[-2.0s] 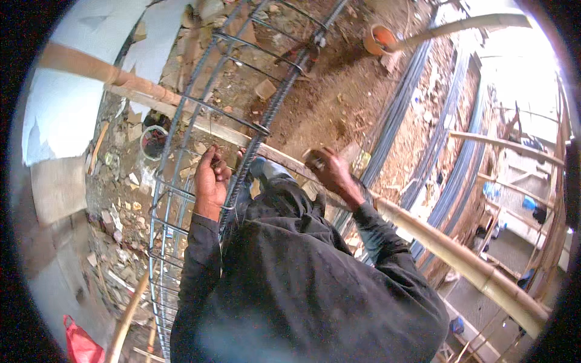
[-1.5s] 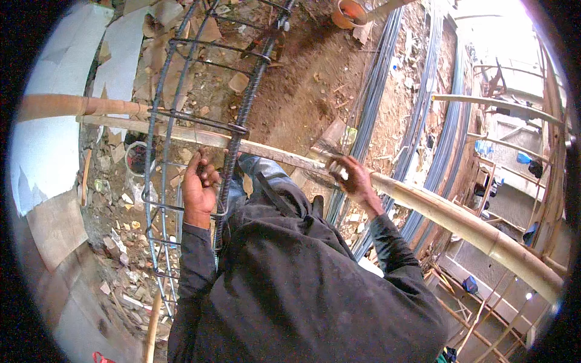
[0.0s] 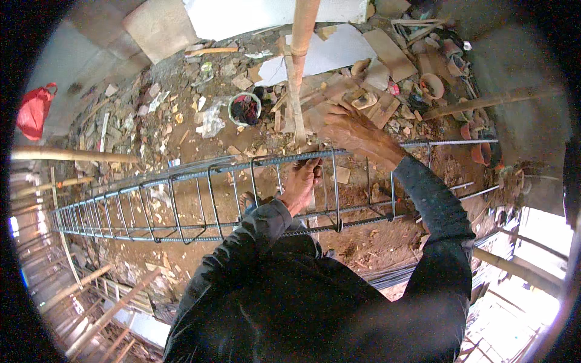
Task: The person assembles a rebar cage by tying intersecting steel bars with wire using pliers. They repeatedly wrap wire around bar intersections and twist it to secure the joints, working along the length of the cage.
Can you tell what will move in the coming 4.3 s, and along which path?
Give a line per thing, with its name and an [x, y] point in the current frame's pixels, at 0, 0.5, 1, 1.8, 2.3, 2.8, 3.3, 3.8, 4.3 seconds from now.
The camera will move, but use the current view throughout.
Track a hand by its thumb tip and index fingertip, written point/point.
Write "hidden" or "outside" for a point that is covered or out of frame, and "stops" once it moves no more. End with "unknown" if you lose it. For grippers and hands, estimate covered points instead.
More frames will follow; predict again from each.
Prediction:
thin piece of tie wire: [320, 145] [335, 137] [339, 140] [338, 137] [334, 138] [346, 138] [335, 133] [329, 146] [330, 156]
left hand: [317, 159]/[317, 159] [338, 163]/[334, 166] [314, 188]/[302, 170] [287, 183]/[294, 194] [233, 193]/[232, 187] [235, 191]/[248, 195] [300, 192]/[289, 181] [333, 167]/[323, 163] [332, 166]/[330, 170]
right hand: [332, 139]/[323, 129] [348, 122]/[331, 112] [355, 137]/[351, 130] [354, 138]/[346, 125] [352, 135]/[351, 127] [355, 136]/[354, 130] [349, 137]/[346, 129] [338, 158]/[334, 136] [345, 162]/[341, 159]

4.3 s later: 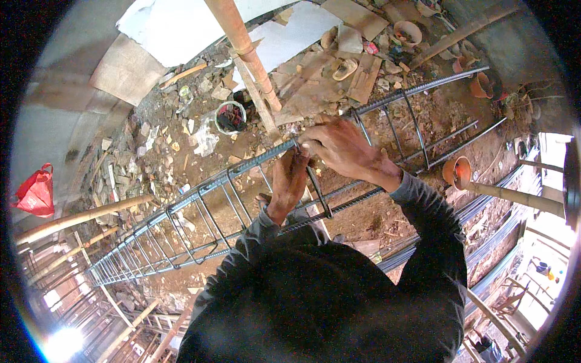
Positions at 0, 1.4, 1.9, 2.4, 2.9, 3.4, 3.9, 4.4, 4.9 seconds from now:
thin piece of tie wire: [299, 143] [307, 147] [306, 144] [306, 148] [306, 142] [310, 143] [306, 142] [305, 139] [298, 128]
left hand: [306, 152]/[307, 156] [299, 145]/[301, 167] [299, 140]/[304, 155] [297, 152]/[306, 152] [300, 149]/[308, 148] [305, 150]/[304, 149] [294, 138]/[301, 145] [296, 138]/[303, 145] [297, 137]/[306, 146]
right hand: [312, 146]/[309, 143] [311, 147]/[303, 146] [308, 147]/[302, 143] [314, 151]/[308, 135] [311, 134]/[301, 117] [334, 154]/[323, 139] [313, 143]/[309, 139] [322, 138]/[311, 132] [301, 119]/[306, 111]

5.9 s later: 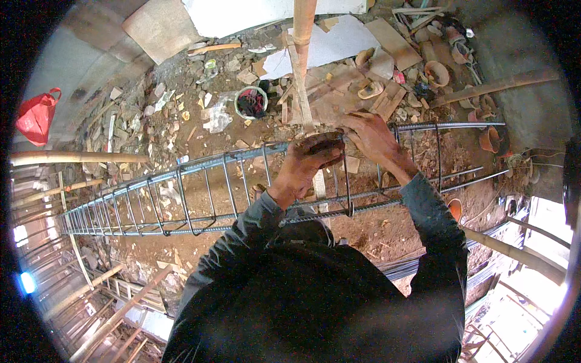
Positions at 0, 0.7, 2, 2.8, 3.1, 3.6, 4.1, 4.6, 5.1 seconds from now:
pliers with orange and black handles: hidden hidden [425, 195] [527, 227] [374, 108] [355, 104] [355, 108] [356, 111] [348, 129]
thin piece of tie wire: [340, 130] [343, 116] [396, 130] [396, 130] [396, 130] [396, 130] [389, 137] stops
left hand: [330, 148]/[335, 140] [347, 107]/[345, 102] [211, 158]/[211, 153] [191, 185]/[190, 181] [205, 189]/[194, 182] [220, 194]/[218, 191] stops
right hand: [347, 133]/[341, 123] [336, 127]/[335, 123] [404, 204]/[414, 198] [511, 179]/[519, 187] [417, 130]/[408, 111] [395, 106]/[384, 94] [398, 110]/[386, 97] [393, 111]/[384, 97] [381, 154]/[392, 139]

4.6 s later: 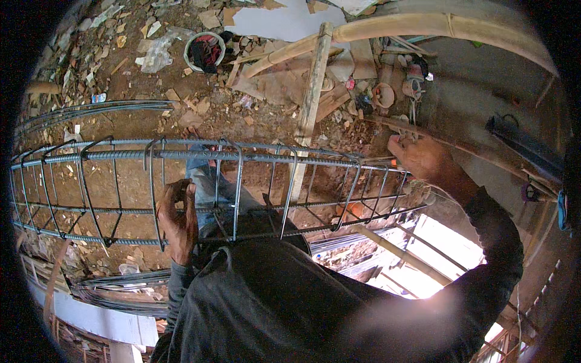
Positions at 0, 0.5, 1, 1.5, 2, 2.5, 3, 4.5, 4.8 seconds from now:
pliers with orange and black handles: [389, 160] [389, 181] [352, 200] [371, 201] [376, 200] [373, 200] [387, 183] [391, 180] [389, 175]
thin piece of tie wire: [361, 161] [361, 164] [353, 171] [353, 170] [356, 171] [349, 172] [352, 169] [359, 168] [360, 167]
left hand: [190, 187]/[189, 185] [191, 189]/[190, 186] [199, 192]/[199, 189] [199, 192]/[199, 190] [199, 194]/[198, 191] [206, 194]/[204, 190] [203, 195]/[201, 191] [205, 200]/[201, 194] [204, 195]/[200, 190]
right hand: [404, 166]/[399, 149] [391, 200]/[389, 181] [336, 210]/[349, 205] [378, 226]/[370, 217] [380, 218]/[377, 224] [379, 232]/[390, 208] [409, 196]/[408, 181] [412, 203]/[408, 190] [416, 188]/[407, 172]

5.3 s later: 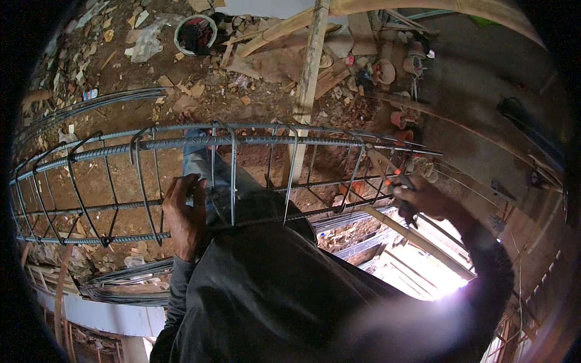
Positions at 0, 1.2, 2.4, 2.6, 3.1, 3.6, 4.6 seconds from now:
pliers with orange and black handles: [389, 174] [393, 168] [395, 157] [396, 156] [397, 160] [398, 150] [399, 159]
right hand: [396, 191]/[396, 193] [398, 185]/[401, 183] [418, 168]/[417, 148] [418, 166]/[415, 147] [418, 187]/[417, 161] [423, 158]/[420, 135] [417, 180]/[416, 154]

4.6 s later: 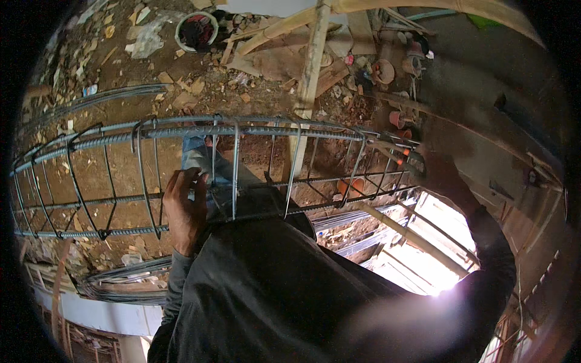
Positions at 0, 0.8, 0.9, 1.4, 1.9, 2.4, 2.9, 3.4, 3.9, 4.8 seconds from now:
pliers with orange and black handles: [399, 154] [398, 158] [397, 158] [399, 147] [399, 150] [397, 157] [388, 152] [340, 173] [325, 198] [371, 207]
left hand: [201, 177]/[196, 172] [200, 177]/[196, 172] [200, 177]/[196, 173] [203, 176]/[197, 172] [202, 177]/[197, 172] [203, 177]/[198, 172] [191, 172]/[188, 167] [326, 179]/[319, 170] [345, 177]/[336, 189] [288, 161]/[272, 159]
right hand: [418, 176]/[416, 150] [410, 177]/[409, 171] [409, 181]/[406, 173] [417, 163]/[420, 134] [413, 161]/[414, 151] [407, 180]/[409, 152] [401, 171]/[407, 160] [349, 190]/[353, 181] [321, 221]/[318, 204] [383, 216]/[379, 210]

